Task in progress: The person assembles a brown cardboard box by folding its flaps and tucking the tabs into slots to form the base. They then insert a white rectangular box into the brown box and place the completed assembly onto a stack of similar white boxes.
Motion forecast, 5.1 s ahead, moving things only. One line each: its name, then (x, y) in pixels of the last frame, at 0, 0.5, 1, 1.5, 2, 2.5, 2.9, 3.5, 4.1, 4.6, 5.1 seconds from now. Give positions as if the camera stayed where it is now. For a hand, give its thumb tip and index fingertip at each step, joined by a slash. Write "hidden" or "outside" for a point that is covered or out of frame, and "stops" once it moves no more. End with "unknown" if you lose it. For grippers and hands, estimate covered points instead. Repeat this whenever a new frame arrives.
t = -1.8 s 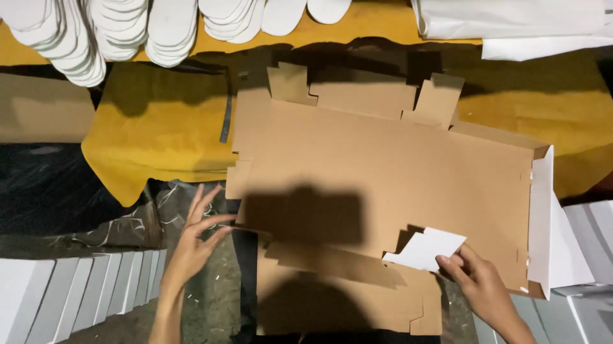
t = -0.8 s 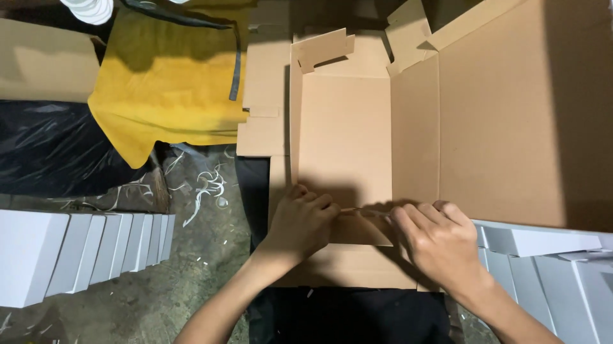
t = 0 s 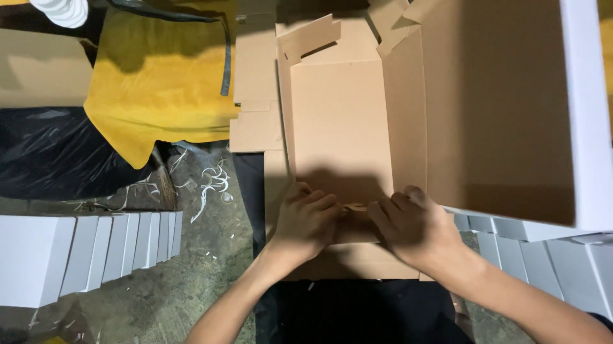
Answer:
white cardboard shoe box with brown interior: (412, 124) (397, 132) (397, 136) (398, 129) (403, 122) (401, 127) (386, 129) (337, 121) (337, 120) (344, 130) (332, 128)
left hand: (332, 210)/(338, 219) (332, 218)/(334, 223) (294, 256)/(274, 234) (321, 250)/(293, 218) (318, 218)/(282, 191) (373, 225)/(409, 201) (384, 222)/(417, 196) (389, 187)/(409, 152) (393, 146)/(384, 144) (356, 231)/(354, 232) (359, 231)/(362, 225)
right hand: (382, 215)/(387, 221) (367, 222)/(364, 217) (419, 243)/(410, 244) (405, 249)/(401, 209) (411, 212)/(414, 199) (409, 222)/(411, 220) (420, 206)/(417, 203) (401, 169)/(409, 165) (413, 161)/(409, 162) (369, 246)/(380, 243) (370, 242)/(372, 235)

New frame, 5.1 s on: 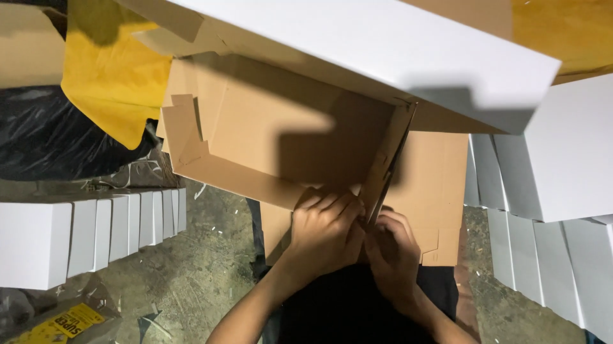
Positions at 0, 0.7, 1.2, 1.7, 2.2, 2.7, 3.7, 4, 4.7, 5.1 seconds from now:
white cardboard shoe box with brown interior: (326, 105) (321, 101) (304, 81) (315, 92) (325, 108) (323, 110) (333, 102) (329, 98) (358, 92) (353, 88)
left hand: (355, 223)/(358, 216) (349, 221)/(359, 214) (164, 235)/(164, 229) (195, 185)/(232, 177) (298, 227)/(310, 207) (315, 219)/(317, 216) (354, 203)/(362, 189) (296, 234)/(293, 242) (314, 224)/(308, 205) (309, 198)/(292, 188)
right hand: (369, 231)/(371, 223) (368, 201)/(377, 206) (513, 68)/(513, 56) (353, 242)/(340, 245) (376, 205)/(387, 205) (374, 202)/(387, 207) (397, 190)/(389, 189) (451, 206)/(445, 198) (424, 215)/(424, 180) (428, 178)/(440, 164)

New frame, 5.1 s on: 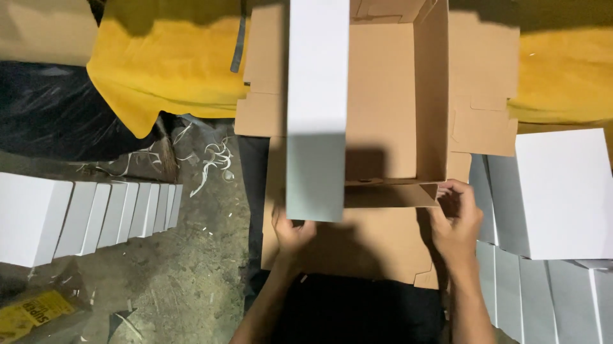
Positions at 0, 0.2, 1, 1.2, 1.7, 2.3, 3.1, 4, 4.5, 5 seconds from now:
white cardboard shoe box with brown interior: (369, 105) (354, 110) (316, 115) (313, 115) (318, 115) (324, 105) (413, 132) (423, 111) (420, 117) (346, 119)
left hand: (313, 203)/(299, 190) (358, 216)/(357, 203) (409, 209)/(417, 197) (405, 211)/(415, 200) (393, 209)/(409, 201) (378, 212)/(376, 220) (320, 210)/(326, 211) (311, 128)/(306, 124) (303, 137)/(305, 155) (321, 188)/(315, 186)
right hand: (428, 197)/(440, 185) (424, 197)/(432, 192) (415, 205)/(415, 201) (416, 204)/(418, 202) (409, 205)/(416, 201) (389, 217)/(396, 220) (353, 224)/(335, 229) (318, 118)/(321, 123) (321, 126)/(319, 127) (293, 197)/(277, 177)

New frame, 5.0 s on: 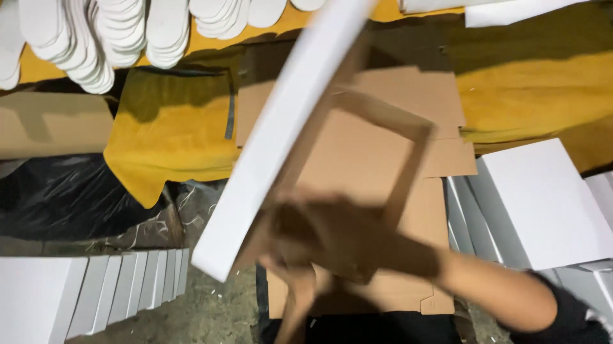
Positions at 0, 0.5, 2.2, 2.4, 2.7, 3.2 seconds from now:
white cardboard shoe box with brown interior: (321, 167) (346, 221) (324, 205) (353, 235) (296, 283) outside
left hand: (312, 230)/(306, 228) (256, 259)/(254, 245) (248, 205)/(250, 195) (253, 257)/(243, 241) (199, 325)/(205, 295) outside
right hand: (282, 238)/(268, 224) (446, 234)/(441, 219) unknown

